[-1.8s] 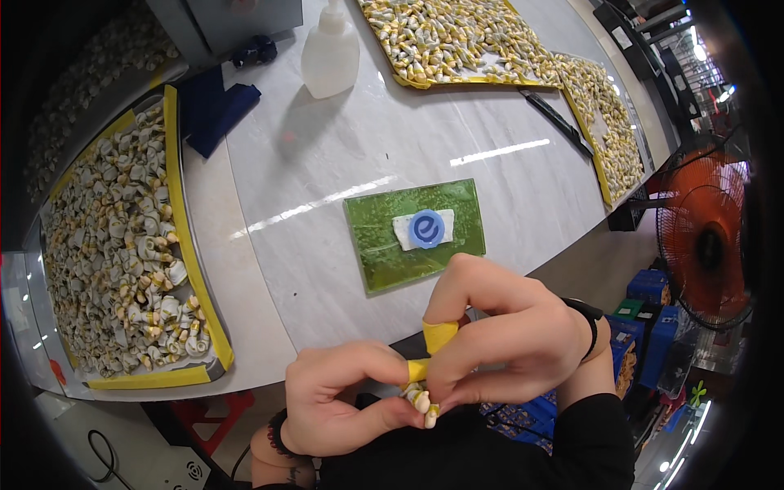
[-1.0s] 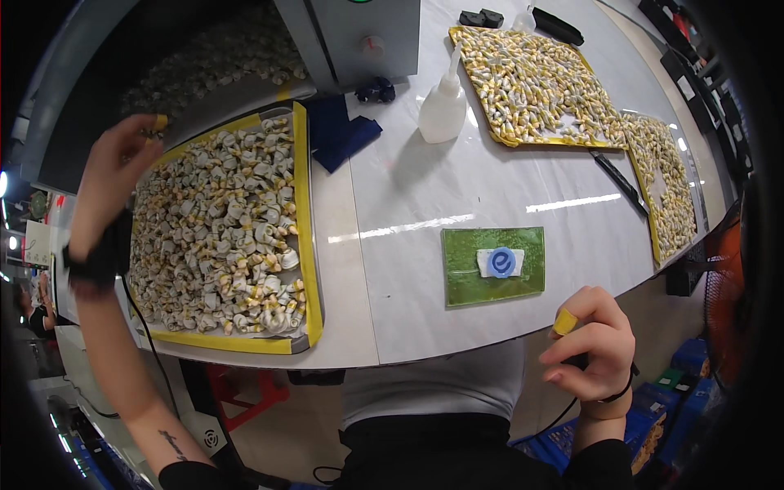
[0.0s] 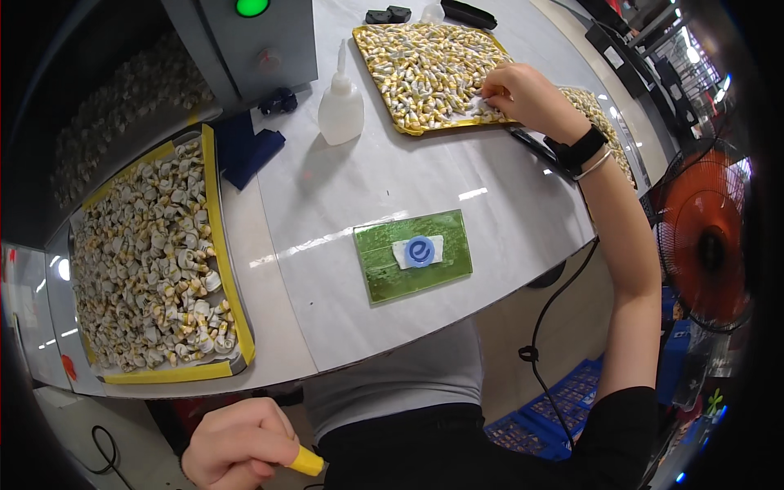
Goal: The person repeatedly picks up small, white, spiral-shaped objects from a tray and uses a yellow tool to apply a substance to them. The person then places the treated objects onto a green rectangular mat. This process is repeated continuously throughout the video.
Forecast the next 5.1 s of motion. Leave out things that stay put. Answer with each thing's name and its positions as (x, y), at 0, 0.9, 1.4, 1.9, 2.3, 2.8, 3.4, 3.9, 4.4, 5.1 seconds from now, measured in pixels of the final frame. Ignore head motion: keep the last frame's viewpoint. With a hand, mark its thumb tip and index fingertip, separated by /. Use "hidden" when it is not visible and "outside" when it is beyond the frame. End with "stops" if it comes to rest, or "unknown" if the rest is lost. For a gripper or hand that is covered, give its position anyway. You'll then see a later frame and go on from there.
white and gold figurine body: hidden (361, 406) (382, 399) (394, 397) (397, 384) (416, 397) (349, 366) (353, 371) (357, 374) (357, 384)
small white and gold figurine arm: hidden hidden (413, 343) (407, 364) (403, 382) (433, 402) (361, 375) (366, 381) (373, 384) (375, 396)
left hand: (284, 489)/(305, 454) (343, 422)/(369, 388) (347, 387)/(399, 394) (370, 379)/(411, 390) (400, 404)/(396, 367) (432, 406)/(419, 373) (359, 378)/(343, 344) (360, 385)/(350, 347) (368, 389)/(359, 351) (367, 402)/(361, 359)
right hand: (492, 94)/(490, 88) (459, 259)/(439, 249) (425, 322)/(419, 326) (415, 374)/(402, 368) (438, 378)/(420, 369) (470, 397)/(451, 404) (588, 158)/(584, 150) (590, 144)/(586, 139) (462, 256)/(456, 246) (453, 259)/(437, 252)

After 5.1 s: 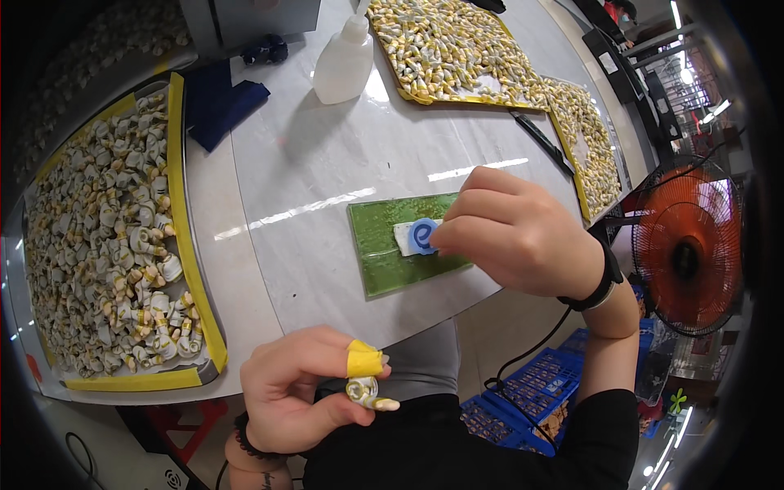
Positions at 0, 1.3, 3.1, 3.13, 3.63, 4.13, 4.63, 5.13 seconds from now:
white and gold figurine body: (361, 392) (413, 399) hidden hidden hidden hidden hidden hidden
white and gold figurine body: hidden hidden hidden hidden outside (413, 440) (401, 400) (388, 396)
small white and gold figurine arm: (385, 404) (441, 406) hidden hidden hidden hidden hidden hidden
small white and gold figurine arm: hidden hidden hidden hidden (470, 85) (461, 143) (440, 243) (423, 246)
left hand: (376, 413)/(365, 361) (429, 406)/(407, 387) (166, 55)/(170, 24) (161, 56)/(164, 24) outside/(187, 470) (419, 470)/(417, 424) (403, 429)/(392, 382) (357, 412)/(389, 381)
right hand: (460, 246)/(448, 237) (445, 378)/(444, 373) (518, 335)/(525, 316) (528, 318)/(536, 299) (485, 84)/(484, 80) (491, 77)/(495, 68) (466, 245)/(461, 238) (458, 252)/(453, 250)

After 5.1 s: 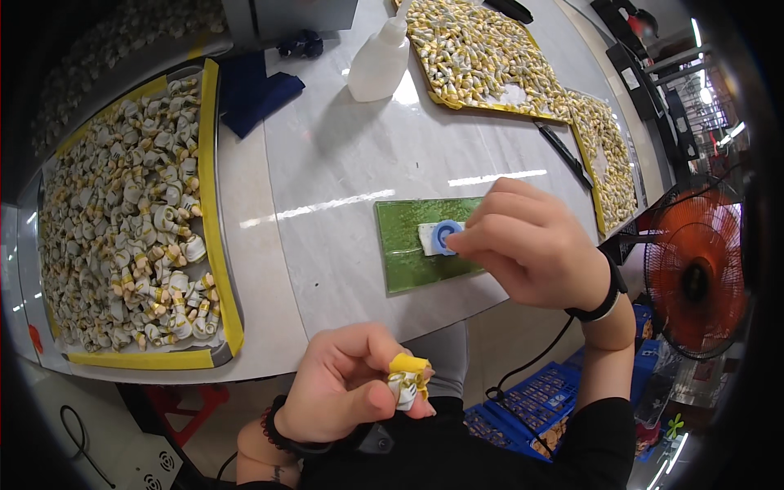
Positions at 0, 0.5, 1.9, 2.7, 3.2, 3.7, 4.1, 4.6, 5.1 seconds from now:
white and gold figurine body: (403, 388) (429, 383) (389, 353) (377, 357) (384, 363) (398, 376) (421, 393) (430, 397) (416, 375)
small white and gold figurine arm: (446, 245) hidden (399, 362) (392, 368) (401, 376) (425, 385) (448, 406) (452, 407) (411, 393)
small white and gold figurine arm: hidden hidden hidden (492, 226) (472, 248) (448, 274) (448, 377) (447, 383) (431, 392)
left hand: (373, 401)/(403, 375) (412, 366)/(429, 383) (410, 378)/(370, 328) (398, 388)/(371, 332) (398, 403)/(380, 340) (426, 389)/(396, 355) (443, 403)/(429, 372) (439, 400)/(420, 380) (435, 393)/(412, 347)
right hand: (478, 254)/(474, 250) (456, 357)/(458, 358) (611, 158)/(609, 145) (518, 219)/(514, 212) (474, 244)/(473, 231) (476, 279)/(475, 273) (462, 371)/(468, 365) (453, 385)/(474, 376) (461, 379)/(461, 363)

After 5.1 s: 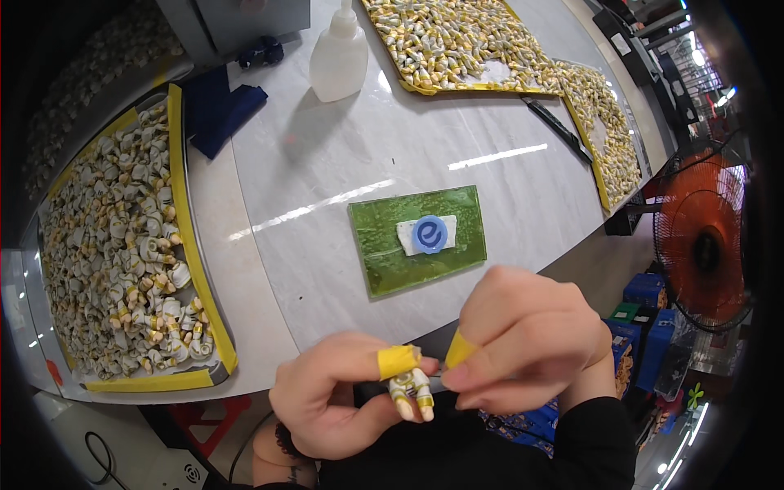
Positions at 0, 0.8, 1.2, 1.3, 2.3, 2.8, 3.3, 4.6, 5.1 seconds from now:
white and gold figurine body: (408, 386) (196, 448) (105, 179) (118, 98) hidden hidden hidden hidden hidden
white and gold figurine body: hidden hidden hidden hidden (299, 477) (334, 391) (365, 398) (433, 409) (433, 399)
small white and gold figurine arm: hidden hidden hidden hidden hidden hidden (434, 228) hidden (453, 417)
left hand: (429, 403)/(401, 358) (197, 437)/(168, 396) (102, 197)/(109, 156) (120, 118)/(124, 82) outside/(321, 484) (341, 406)/(372, 382) (344, 413)/(397, 371) (419, 410)/(450, 382) (441, 417)/(428, 370)
right hand: (454, 389)/(449, 375) (483, 416)/(472, 392) (546, 353)/(512, 347) (564, 341)/(521, 335) (511, 76)/(503, 67) (499, 218)/(472, 208) (469, 228)/(454, 221) (450, 392)/(435, 388) (469, 403)/(461, 412)

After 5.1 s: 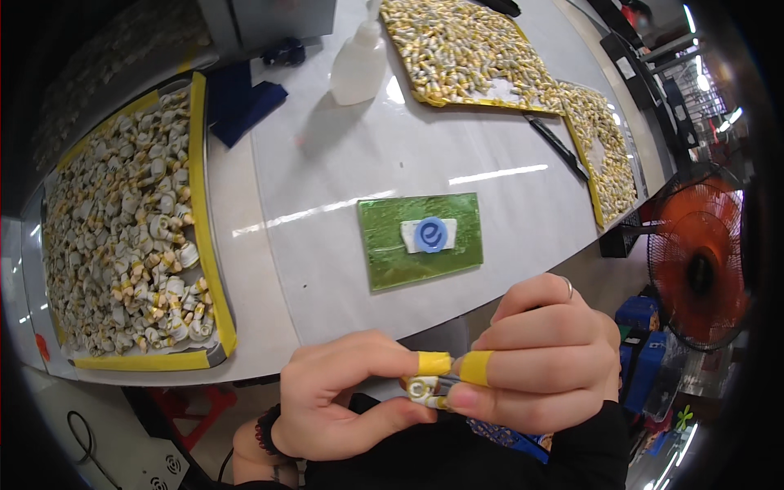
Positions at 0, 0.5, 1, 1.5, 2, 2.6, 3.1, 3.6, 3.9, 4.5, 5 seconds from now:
white and gold figurine body: (423, 390) (364, 348) (360, 356) (358, 364) (358, 368) (361, 372) (356, 373) (390, 389) (404, 393) stops
small white and gold figurine arm: (442, 403) (381, 356) (381, 367) (377, 377) (378, 382) (384, 389) (382, 389) (421, 400) (433, 404) (431, 396) (401, 392)
small white and gold figurine arm: hidden hidden hidden hidden hidden (444, 240) (425, 230) (447, 361) (427, 379) (425, 372) (420, 403)
left hand: (430, 408)/(419, 361) (386, 369)/(364, 324) (384, 374)/(362, 330) (381, 384)/(363, 336) (379, 398)/(365, 340) (372, 406)/(359, 346) (373, 405)/(339, 342) (415, 400)/(387, 368) (429, 402)/(404, 376) (430, 392)/(408, 360) (410, 400)/(407, 367)
right hand: (458, 391)/(450, 396) (617, 143)/(614, 132) (599, 143)/(597, 135) (599, 147)/(597, 139) (605, 150)/(587, 138) (474, 247)/(465, 234) (453, 233)/(444, 227) (463, 343)/(465, 335) (444, 373)/(455, 368) (444, 369)/(451, 363) (433, 403)/(433, 380)

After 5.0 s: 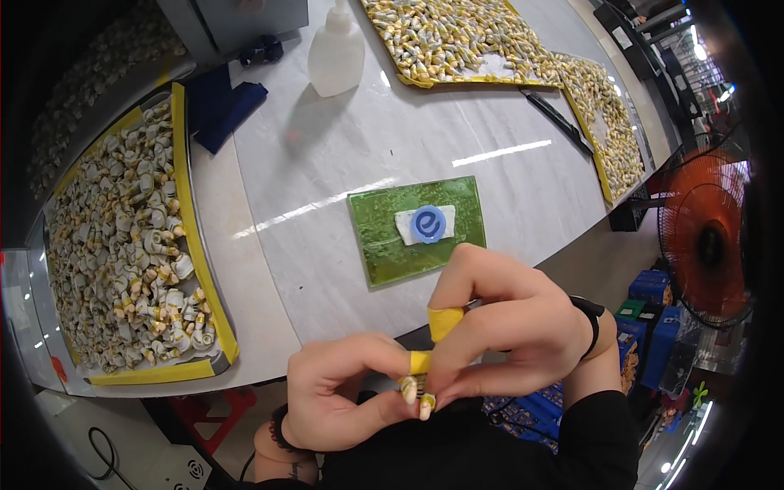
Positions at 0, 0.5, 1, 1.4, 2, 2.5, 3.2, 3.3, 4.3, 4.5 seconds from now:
white and gold figurine body: (414, 390) (266, 423) hidden hidden hidden hidden hidden hidden hidden hidden
white and gold figurine body: hidden hidden hidden hidden (356, 473) (365, 392) (416, 382) (419, 387) (442, 389) (444, 391)
left hand: (417, 401)/(413, 366) (276, 412)/(250, 379) (149, 65)/(144, 31) (89, 115)/(101, 88) outside/(382, 471) (344, 432)/(388, 361) (385, 360)/(422, 377) (388, 361)/(424, 380) (456, 409)/(431, 381) (460, 420)/(436, 377)
right hand: (440, 405)/(438, 382) (473, 399)/(455, 364) (520, 352)/(525, 327) (575, 153)/(573, 143) (513, 99)/(512, 98) (470, 233)/(453, 224) (440, 358)/(428, 363) (440, 360)/(431, 363) (480, 386)/(482, 386) (482, 387)/(486, 387)

